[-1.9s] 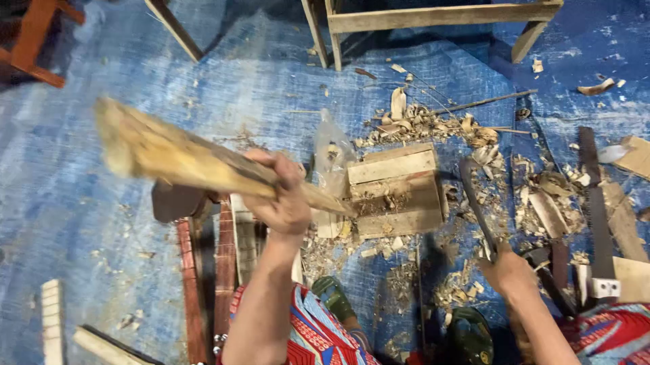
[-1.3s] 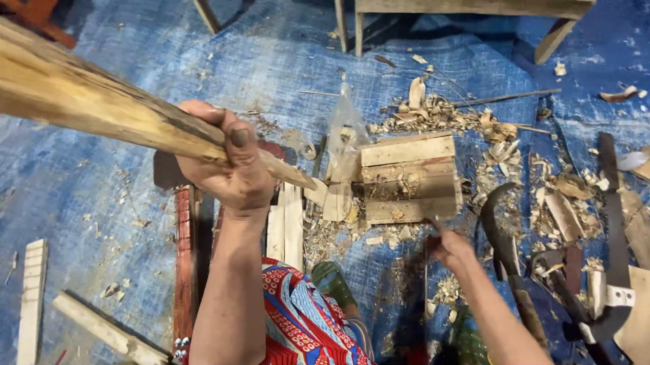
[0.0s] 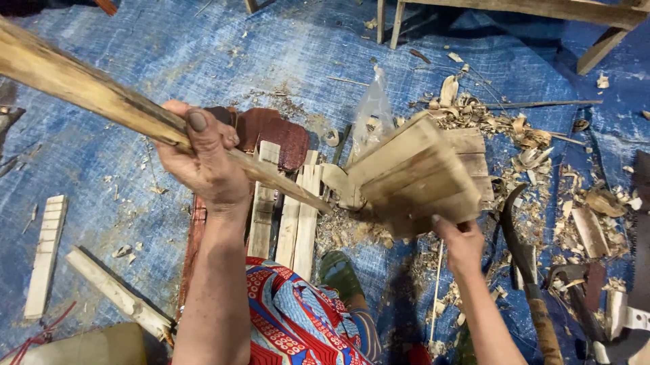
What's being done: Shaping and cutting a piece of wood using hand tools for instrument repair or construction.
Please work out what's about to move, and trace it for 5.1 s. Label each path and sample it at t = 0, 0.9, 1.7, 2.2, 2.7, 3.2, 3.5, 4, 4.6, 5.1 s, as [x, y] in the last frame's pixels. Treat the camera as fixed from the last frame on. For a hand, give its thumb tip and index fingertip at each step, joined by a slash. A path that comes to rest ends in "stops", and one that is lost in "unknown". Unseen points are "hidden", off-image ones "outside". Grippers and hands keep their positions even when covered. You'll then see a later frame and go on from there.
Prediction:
long tapered wooden stick: [175, 128] [198, 130] [199, 124] [205, 125] [212, 114] [282, 132] [486, 24] outside [377, 67] [337, 84]
curved billhook knife: [529, 280] [529, 280] [529, 280] [529, 280] [529, 280] [537, 277] [568, 277] [500, 246] [459, 237] [444, 242]
slatted wooden block: [416, 177] [458, 163] [461, 158] [439, 199] [452, 202] stops
left hand: [195, 112]/[196, 107] [210, 116]/[211, 113] [234, 118]/[230, 113] [241, 118]/[236, 109] [238, 106]/[236, 100] [273, 100]/[243, 72] outside [492, 10]/[461, 23] [406, 37]/[381, 42] [365, 56]/[350, 62]
right hand: [433, 218]/[451, 208] [472, 190]/[468, 201] [449, 191]/[449, 207] [419, 236]/[416, 241] [405, 255]/[406, 264] [515, 271]/[521, 268] [549, 266]/[534, 272] [466, 261]/[474, 261] [434, 261]/[442, 262] [425, 269]/[432, 273]

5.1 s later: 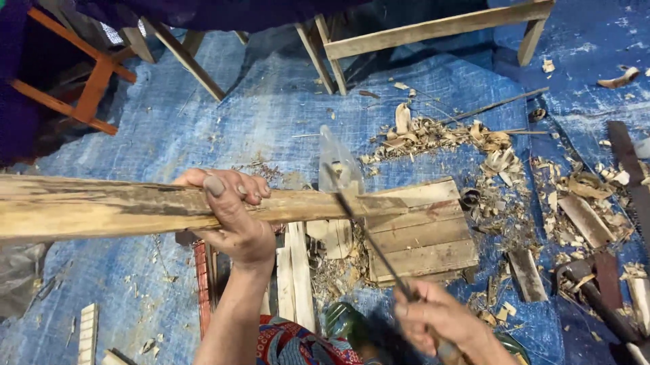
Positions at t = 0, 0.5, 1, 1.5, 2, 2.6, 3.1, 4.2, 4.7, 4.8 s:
long tapered wooden stick: [198, 207] [187, 212] [191, 217] [192, 221] [213, 212] [206, 205] [212, 206] [165, 221] [145, 222] [138, 224]
curved billhook knife: [398, 282] [407, 279] [408, 281] [407, 280] [424, 284] [537, 261] [529, 274] stops
left hand: [214, 178]/[209, 183] [212, 183]/[211, 191] [207, 189]/[205, 196] [216, 192]/[209, 200] [256, 186]/[236, 183] [264, 186]/[246, 183] [247, 184]/[237, 185] [203, 200]/[202, 204] [194, 202]/[190, 205] [192, 201]/[188, 203]
right hand: [395, 312]/[403, 314] [407, 300]/[418, 303] [409, 299]/[408, 295] [411, 303]/[415, 305] [426, 303]/[433, 302] [518, 254]/[557, 262] [469, 232]/[467, 246] [468, 264]/[468, 256] [468, 258]/[463, 259] [467, 259]/[485, 258]

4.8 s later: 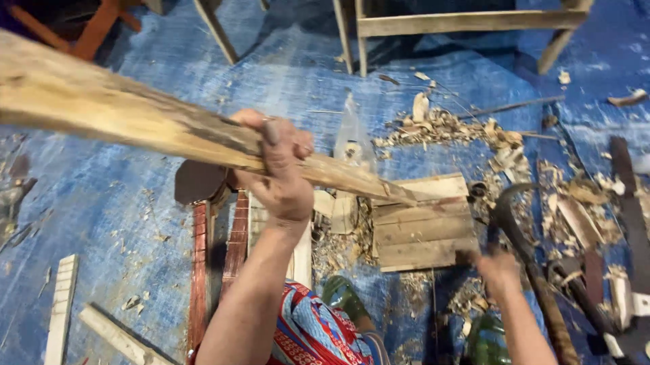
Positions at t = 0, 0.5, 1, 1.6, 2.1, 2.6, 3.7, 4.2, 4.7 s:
long tapered wooden stick: [218, 139] [257, 98] [286, 128] [286, 139] [273, 138] [259, 136] [260, 143] [261, 132] [257, 132]
curved billhook knife: [532, 266] [535, 259] [447, 256] [441, 259] [437, 258] [435, 263] [440, 267] [439, 263] [451, 268]
left hand: [275, 125]/[265, 129] [320, 105]/[311, 102] [345, 118]/[325, 120] [339, 119]/[311, 123] [338, 124]/[312, 125] [337, 128]/[315, 133] [347, 131]/[322, 130] [355, 123]/[328, 126] [354, 127]/[329, 125]
right hand: [467, 251]/[482, 252] [526, 257]/[529, 261] [431, 296]/[434, 294] [430, 308]/[436, 307] [425, 297]/[434, 296] [426, 297]/[430, 295] [428, 301]/[435, 299] [431, 297]/[439, 298] [448, 323]/[444, 308]

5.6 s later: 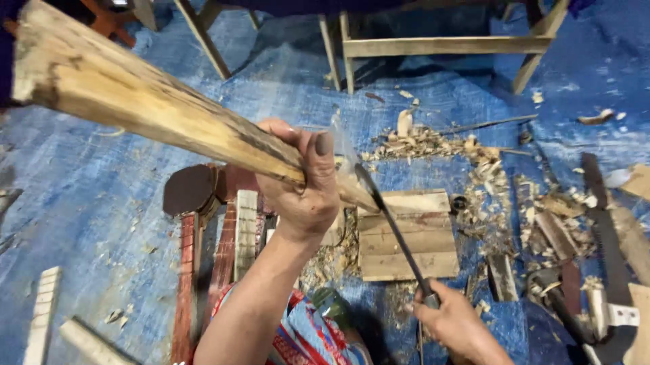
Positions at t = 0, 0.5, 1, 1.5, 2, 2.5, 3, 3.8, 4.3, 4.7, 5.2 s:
curved billhook knife: [416, 274] [432, 274] [418, 274] [418, 270] [422, 270] [422, 273] [422, 276] [423, 280] [418, 272] [423, 273] [424, 275]
left hand: [322, 137]/[303, 161] [329, 133]/[305, 157] [328, 139]/[302, 157] [329, 136]/[300, 138] [329, 133]/[300, 148] [332, 136]/[298, 136] [328, 138]/[298, 141] [333, 139]/[300, 142] [330, 136]/[300, 140] [336, 135]/[302, 140] [338, 132]/[302, 142]
right hand: [412, 308]/[414, 305] [424, 326]/[431, 321] [412, 308]/[417, 305] [409, 306]/[419, 304] [416, 312]/[423, 313] [413, 310]/[421, 308] [409, 309]/[418, 304] [411, 309]/[418, 302] [413, 306]/[411, 297] [415, 311]/[421, 308] [410, 304]/[419, 300]

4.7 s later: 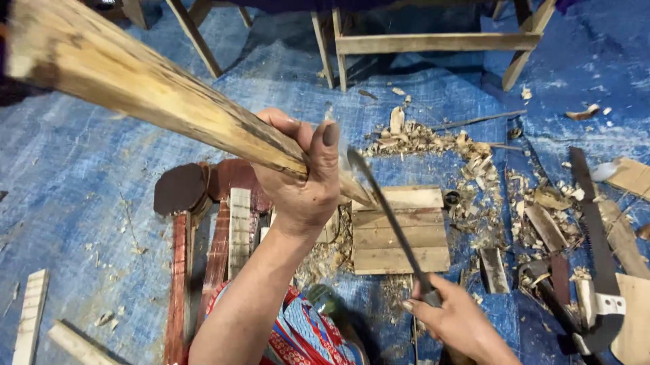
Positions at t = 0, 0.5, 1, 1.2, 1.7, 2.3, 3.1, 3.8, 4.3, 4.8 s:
left hand: [329, 126]/[296, 131] [331, 124]/[296, 133] [322, 123]/[291, 130] [324, 129]/[288, 131] [318, 126]/[291, 146] [324, 123]/[291, 128] [321, 119]/[287, 126] [325, 126]/[293, 134] stops
right hand: [407, 304]/[414, 301] [403, 298]/[411, 293] [404, 301]/[406, 297] [406, 302]/[408, 297] [405, 303]/[402, 287] [417, 315]/[424, 308] [411, 314]/[418, 309] [414, 315]/[423, 309] [405, 299]/[407, 293] [410, 299]/[408, 285]

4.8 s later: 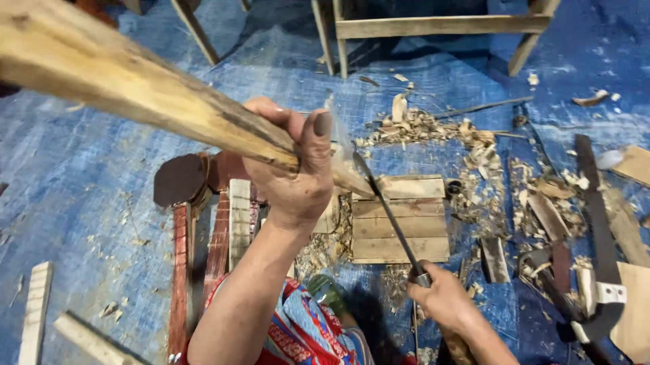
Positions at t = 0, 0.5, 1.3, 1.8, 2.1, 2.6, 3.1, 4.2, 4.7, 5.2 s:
long tapered wooden stick: [201, 112] [195, 115] [206, 106] [199, 109] [199, 113] [200, 115] [204, 118] [216, 142] [211, 144] [211, 151]
left hand: [320, 117]/[284, 128] [315, 115]/[279, 122] [325, 113]/[287, 118] [327, 120]/[291, 122] [323, 122]/[284, 122] [324, 124]/[289, 130] [326, 123]/[287, 126] [310, 126]/[272, 131] [302, 127]/[266, 133] [302, 135]/[263, 134]
right hand: [409, 291]/[407, 278] [413, 307]/[420, 302] [413, 295]/[415, 296] [408, 292]/[411, 288] [407, 291]/[404, 280] [411, 297]/[415, 294] [405, 293]/[408, 287] [406, 298]/[411, 295] [400, 293]/[409, 290] [403, 295]/[404, 289]

